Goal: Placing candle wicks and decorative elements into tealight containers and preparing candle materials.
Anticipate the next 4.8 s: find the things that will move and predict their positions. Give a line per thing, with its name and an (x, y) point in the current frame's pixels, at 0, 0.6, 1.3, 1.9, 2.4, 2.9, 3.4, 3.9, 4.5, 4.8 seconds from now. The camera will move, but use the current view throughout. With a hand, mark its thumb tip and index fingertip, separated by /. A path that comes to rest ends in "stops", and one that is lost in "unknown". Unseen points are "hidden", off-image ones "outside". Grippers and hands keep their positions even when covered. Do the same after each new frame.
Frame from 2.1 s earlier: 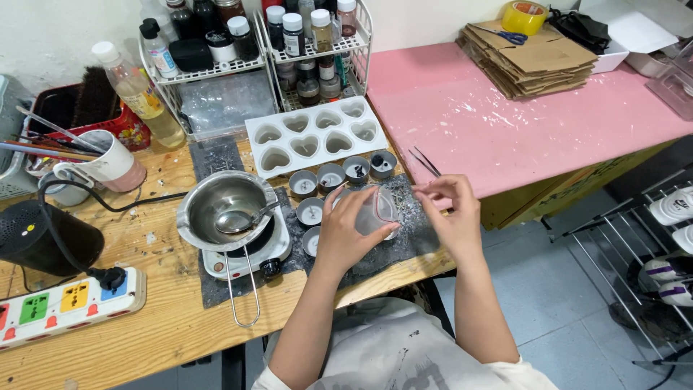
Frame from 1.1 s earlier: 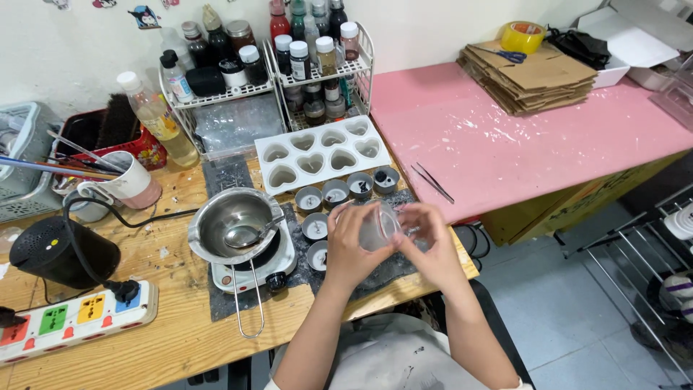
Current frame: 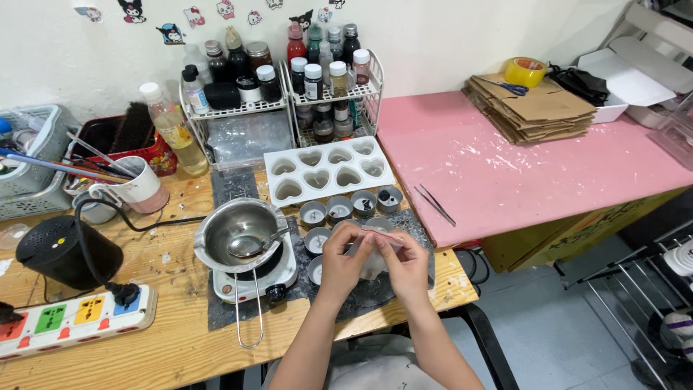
small clear zip bag: (374, 253) (376, 259) (385, 266) (429, 184) (403, 171) (401, 162) stops
left hand: (372, 237)/(368, 237) (371, 240)/(374, 236) (389, 255)/(388, 247) (394, 276)/(397, 265) (398, 300)/(404, 293) (391, 275)/(391, 267) (371, 254)/(371, 246) (373, 257)/(373, 249) stops
right hand: (378, 243)/(378, 238) (390, 246)/(385, 242) (398, 254)/(393, 250) (442, 180)/(440, 180) (410, 170)/(418, 170) (403, 149)/(391, 132) (397, 166)/(392, 152) (396, 167)/(395, 154) (334, 172)/(327, 163) (328, 181)/(319, 173)

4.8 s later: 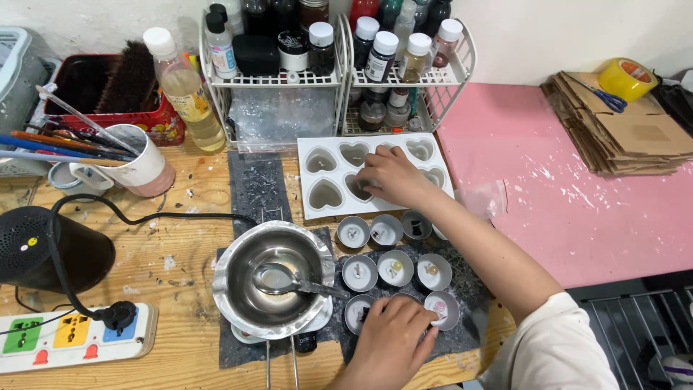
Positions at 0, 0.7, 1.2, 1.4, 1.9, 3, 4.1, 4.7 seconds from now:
left hand: (433, 333)/(433, 319) (435, 340)/(433, 324) (437, 341)/(435, 324) (437, 342)/(433, 325) (438, 342)/(434, 329) (441, 344)/(438, 328) (426, 321)/(422, 308) (421, 317)/(417, 304)
right hand: (369, 192)/(360, 181) (368, 188)/(365, 180) (365, 190)/(366, 184) (368, 190)/(368, 184) (366, 186)/(365, 183) (338, 165)/(335, 152) (316, 150)/(316, 144) (360, 157)/(357, 138)

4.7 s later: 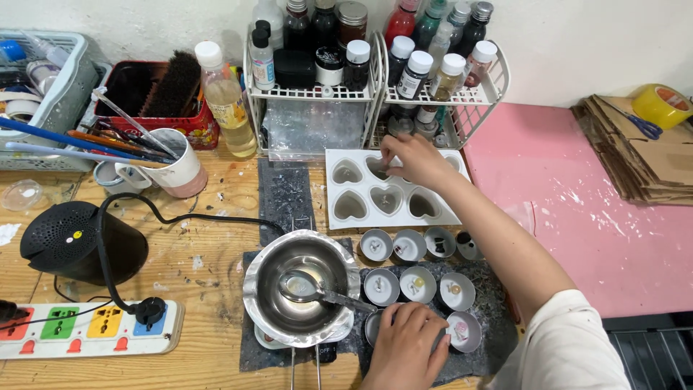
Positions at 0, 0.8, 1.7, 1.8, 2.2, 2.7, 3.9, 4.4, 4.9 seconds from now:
left hand: (447, 342)/(442, 328) (449, 346)/(446, 332) (449, 345)/(444, 333) (449, 345)/(444, 331) (449, 345)/(444, 332) (449, 347)/(444, 334) (492, 351)/(491, 334) (486, 316)/(485, 307) (487, 316)/(486, 303)
right hand: (390, 174)/(389, 156) (381, 163)/(382, 156) (429, 177)/(429, 162) (430, 172)/(428, 163) (425, 167)/(423, 159) (433, 163)/(433, 153) (499, 303)/(503, 289) (503, 312)/(505, 300) (506, 308)/(513, 304)

